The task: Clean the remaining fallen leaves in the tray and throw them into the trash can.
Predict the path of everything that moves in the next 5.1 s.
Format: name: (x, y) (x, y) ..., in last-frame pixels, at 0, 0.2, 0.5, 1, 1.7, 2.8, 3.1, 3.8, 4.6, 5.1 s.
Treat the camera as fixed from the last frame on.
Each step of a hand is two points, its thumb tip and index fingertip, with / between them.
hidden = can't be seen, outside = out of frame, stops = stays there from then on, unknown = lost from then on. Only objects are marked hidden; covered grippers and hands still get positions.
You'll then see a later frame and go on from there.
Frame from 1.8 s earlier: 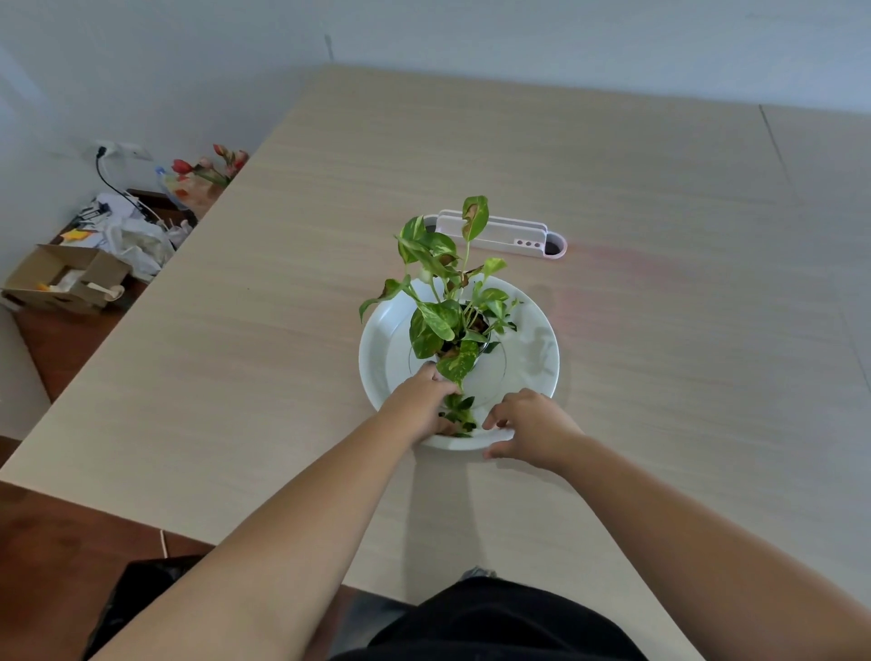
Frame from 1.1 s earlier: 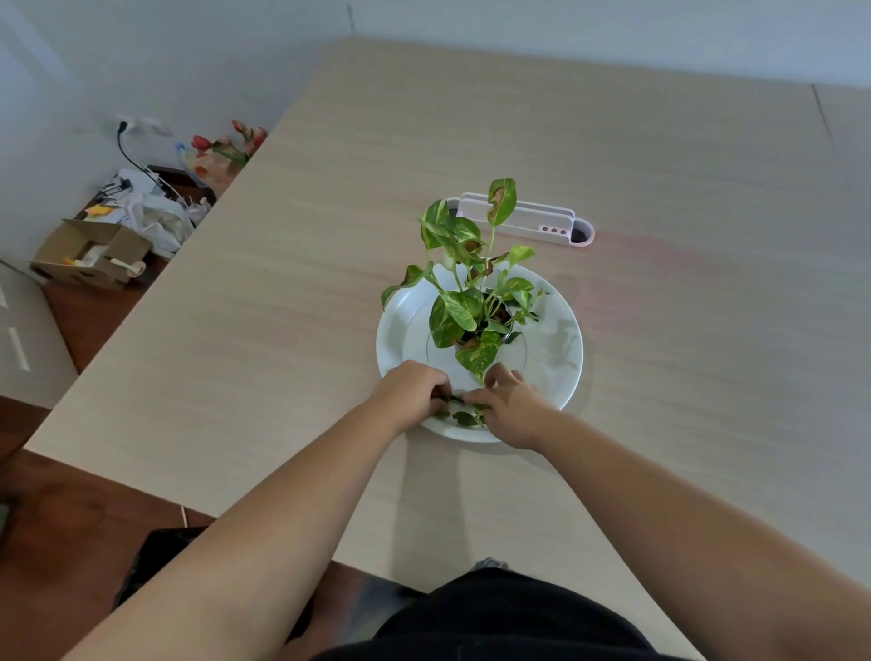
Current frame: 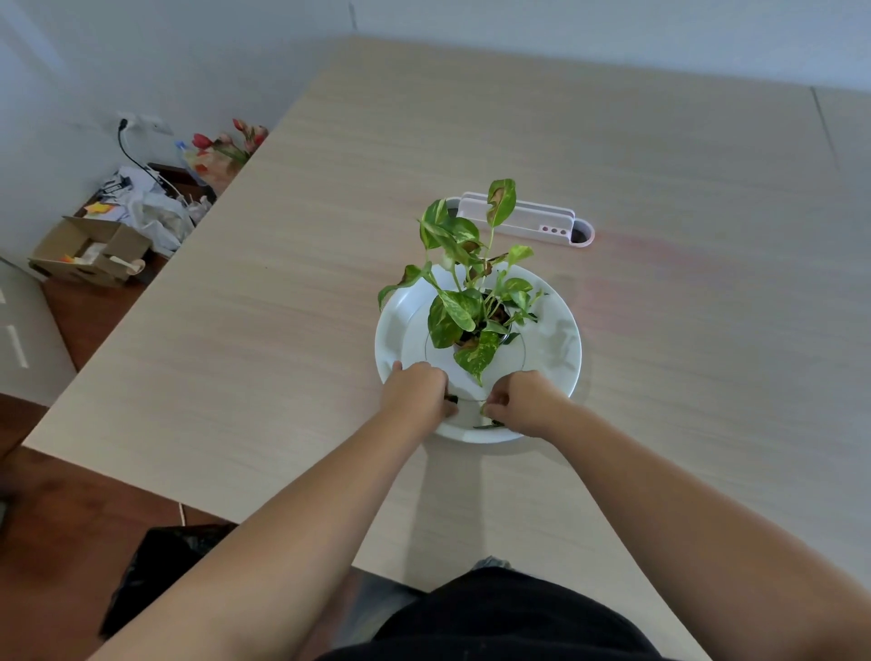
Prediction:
bunch of small green leaves: (450, 399) (454, 401) (448, 403) (442, 401) (436, 406) (426, 366) (403, 357) (185, 502) outside outside
bunch of small green leaves: (486, 413) (485, 406) (488, 409) (489, 411) (483, 398) (512, 404) (498, 398) (265, 491) (66, 629) (75, 646)
left hand: (452, 403)/(436, 401) (462, 412)/(442, 401) (431, 403)/(433, 402) (422, 396)/(434, 394) (419, 394)/(431, 391) (420, 368)/(428, 369) (404, 365)/(409, 357) (201, 498)/(190, 500) (28, 654)/(30, 659) (25, 659)/(42, 635)
right hand: (490, 408)/(498, 411) (464, 424)/(492, 409) (504, 409)/(500, 407) (503, 408)/(499, 407) (488, 402)/(486, 408) (510, 393)/(505, 386) (488, 388)/(493, 380) (254, 488)/(249, 478) (63, 614)/(41, 620) (69, 597)/(91, 586)

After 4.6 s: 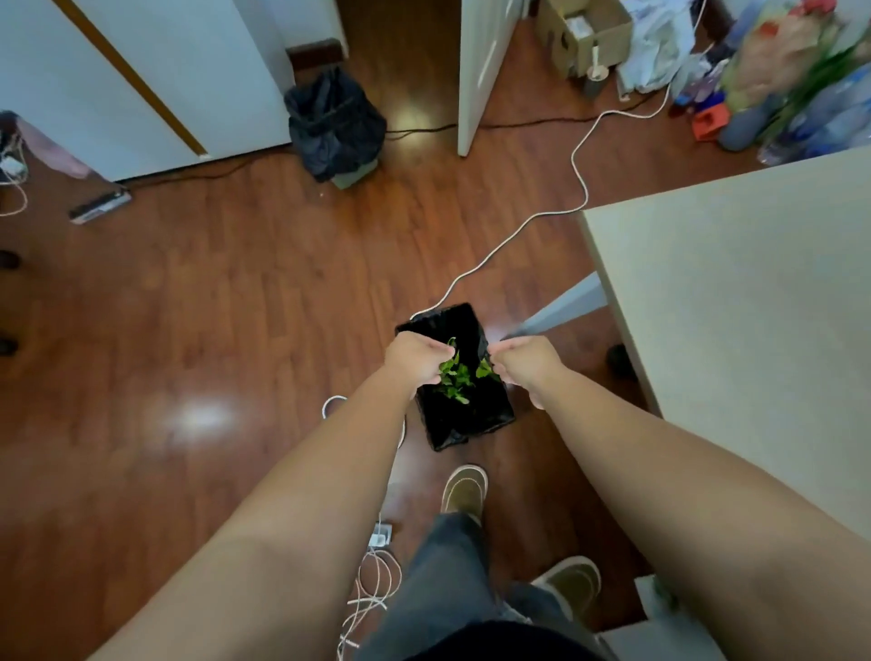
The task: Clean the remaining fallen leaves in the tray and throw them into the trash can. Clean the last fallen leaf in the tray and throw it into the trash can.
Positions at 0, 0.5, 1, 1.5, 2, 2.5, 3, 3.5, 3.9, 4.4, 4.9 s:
bunch of small green leaves: (485, 368) (468, 377) hidden hidden hidden hidden hidden hidden hidden hidden hidden
left hand: (452, 350)/(448, 354) (446, 350)/(458, 344) (694, 390)/(674, 399) outside outside outside outside outside outside outside outside
right hand: (494, 358)/(488, 349) (514, 358)/(508, 353) (703, 410)/(709, 387) outside outside outside outside outside outside outside outside

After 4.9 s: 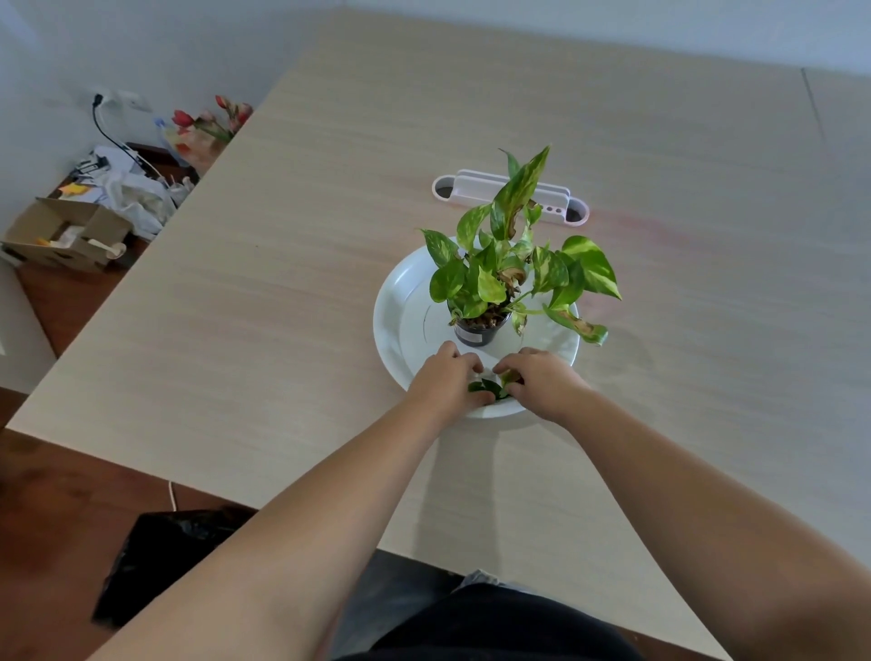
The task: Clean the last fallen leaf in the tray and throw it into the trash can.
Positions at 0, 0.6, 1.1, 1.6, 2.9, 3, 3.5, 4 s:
bunch of green leaves: (505, 383) (510, 373) (505, 387) (508, 389) (520, 369) (512, 378) (521, 380) (526, 371)
single small dark leaf: hidden hidden hidden hidden (454, 403) (454, 403) (466, 398) (450, 370)
left hand: (491, 395)/(479, 370) (460, 376)/(462, 375) (477, 391)/(449, 375) (487, 397)/(461, 386) (438, 380)/(445, 374) (438, 388)/(449, 386) (461, 403)/(452, 387) (448, 384)/(446, 376)
right hand: (516, 383)/(497, 369) (503, 382)/(506, 372) (509, 386)/(515, 380) (530, 377)/(513, 375) (521, 366)/(522, 363) (520, 376)/(517, 373) (525, 381)/(517, 378) (522, 373)/(520, 369)

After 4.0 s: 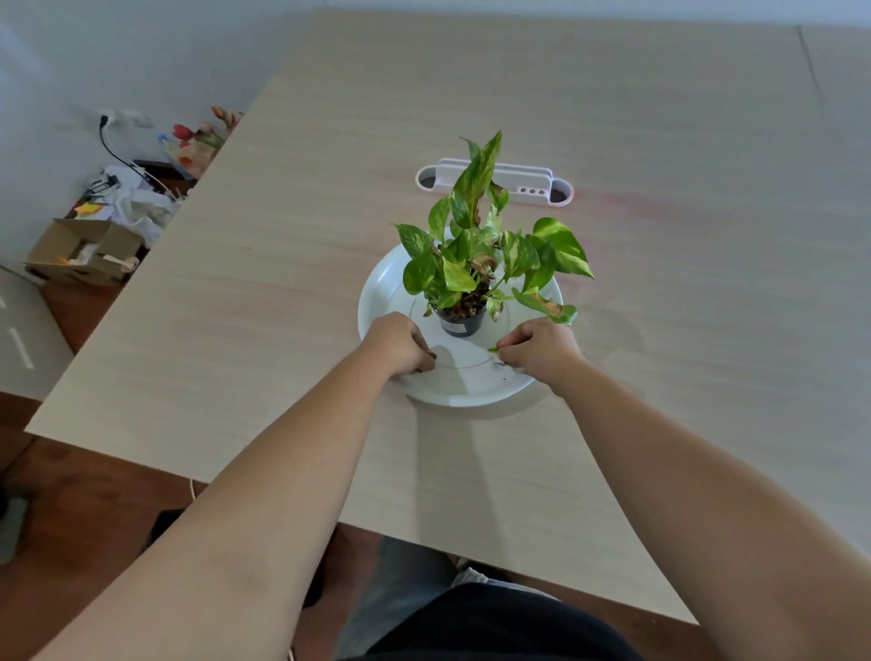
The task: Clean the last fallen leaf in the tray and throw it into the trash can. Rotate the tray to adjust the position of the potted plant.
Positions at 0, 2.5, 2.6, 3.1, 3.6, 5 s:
round white tray: (460, 320) (460, 320) (460, 320) (460, 320) (460, 320) (482, 320)
potted pothos plant: (468, 264) (468, 264) (468, 264) (468, 264) (468, 264) (493, 262)
bunch of green leaves: (495, 349) (108, 605) (108, 605) hidden hidden hidden
left hand: (431, 369)/(429, 361) (79, 601)/(77, 588) (70, 599)/(66, 587) (81, 480)/(88, 479) (274, 365)/(276, 368) (390, 334)/(385, 323)
right hand: (504, 354)/(502, 350) (118, 560)/(122, 558) (103, 562)/(105, 565) (92, 476)/(101, 476) (325, 363)/(328, 361) (562, 366)/(584, 323)

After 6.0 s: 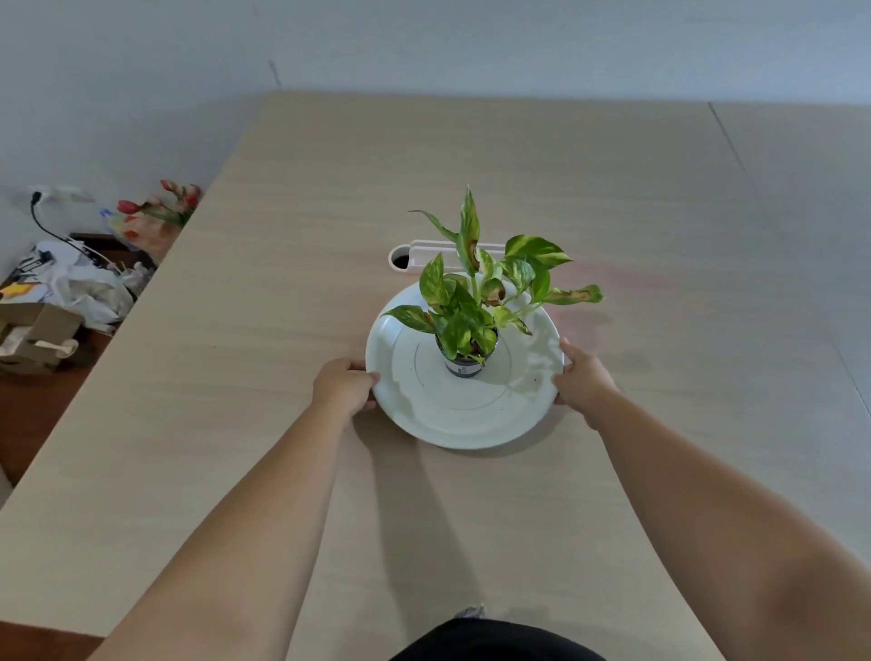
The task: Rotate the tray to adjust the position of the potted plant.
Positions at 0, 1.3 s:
round white tray: (465, 361) (464, 338)
potted pothos plant: (472, 308) (471, 288)
left hand: (374, 373)/(371, 368) (373, 339)/(375, 357)
right hand: (561, 383)/(559, 339) (550, 340)/(554, 314)

